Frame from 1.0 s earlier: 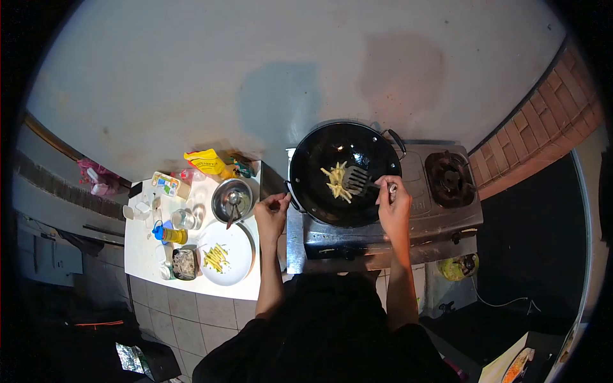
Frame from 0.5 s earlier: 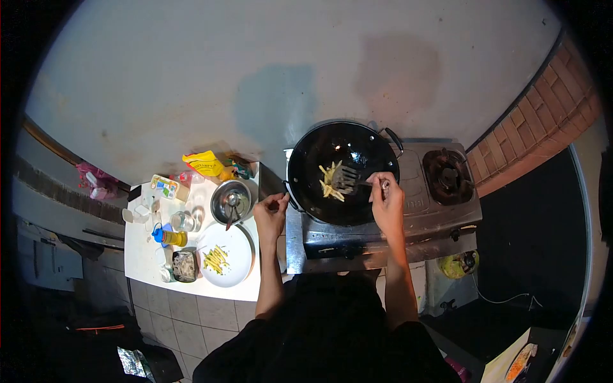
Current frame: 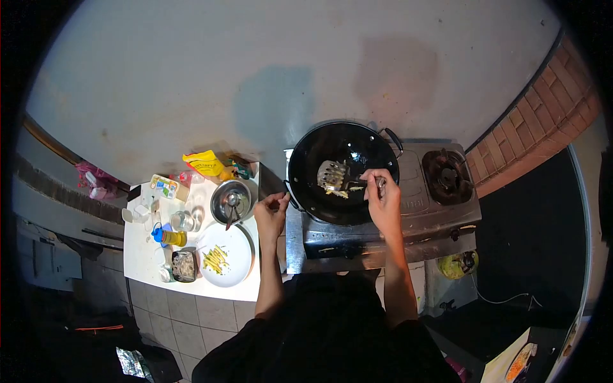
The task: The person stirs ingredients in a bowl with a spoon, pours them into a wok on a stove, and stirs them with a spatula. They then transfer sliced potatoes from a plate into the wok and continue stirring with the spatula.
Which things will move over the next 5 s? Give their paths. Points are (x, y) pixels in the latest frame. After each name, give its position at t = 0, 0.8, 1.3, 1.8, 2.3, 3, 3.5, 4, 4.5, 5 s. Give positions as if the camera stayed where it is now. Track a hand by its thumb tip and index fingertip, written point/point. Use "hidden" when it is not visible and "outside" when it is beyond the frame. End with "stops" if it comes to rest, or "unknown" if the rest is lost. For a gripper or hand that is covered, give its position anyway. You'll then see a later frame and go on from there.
black slotted spatula: (345, 178) (373, 184) (364, 180) (353, 183) (355, 184) (355, 185) (354, 183) (377, 175) (377, 182) (384, 195)
batch of frying potato strips: (333, 185) (337, 179) (337, 179) (339, 178) (340, 178) (341, 179) (337, 179) (348, 185) (357, 192) (363, 198)
left hand: (289, 193)/(283, 194) (269, 189)/(267, 195) (289, 192)/(284, 197) (289, 194)/(286, 199) (289, 194)/(285, 200) (288, 194)/(284, 196) (290, 212)/(285, 210) (328, 259)/(313, 255) (345, 287)/(335, 283) (348, 289)/(342, 285)
right hand: (368, 177)/(368, 176) (401, 178)/(399, 180) (392, 167)/(388, 173) (373, 171)/(372, 178) (373, 175)/(375, 177) (376, 175)/(375, 179) (376, 169)/(375, 172) (394, 151)/(391, 154) (394, 168)/(392, 170) (404, 173)/(403, 179)

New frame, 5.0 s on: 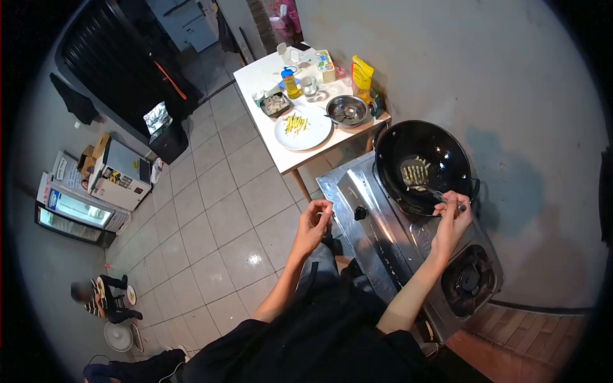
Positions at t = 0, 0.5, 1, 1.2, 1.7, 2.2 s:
black slotted spatula: (426, 186) (430, 192) (428, 178) (422, 173) (430, 185) (429, 168)
batch of frying potato strips: (414, 173) (414, 174) (407, 166) (405, 158) (410, 154) (415, 151)
left hand: (330, 205)/(331, 202) (337, 211)/(337, 205) (330, 185)/(332, 181) (326, 167)/(329, 164) (363, 133)/(363, 136) (375, 125)/(370, 130)
right hand: (453, 192)/(448, 195) (459, 202)/(454, 200) (458, 193)/(454, 192) (455, 192)/(451, 191) (451, 188)/(450, 192) (450, 157)/(451, 159)

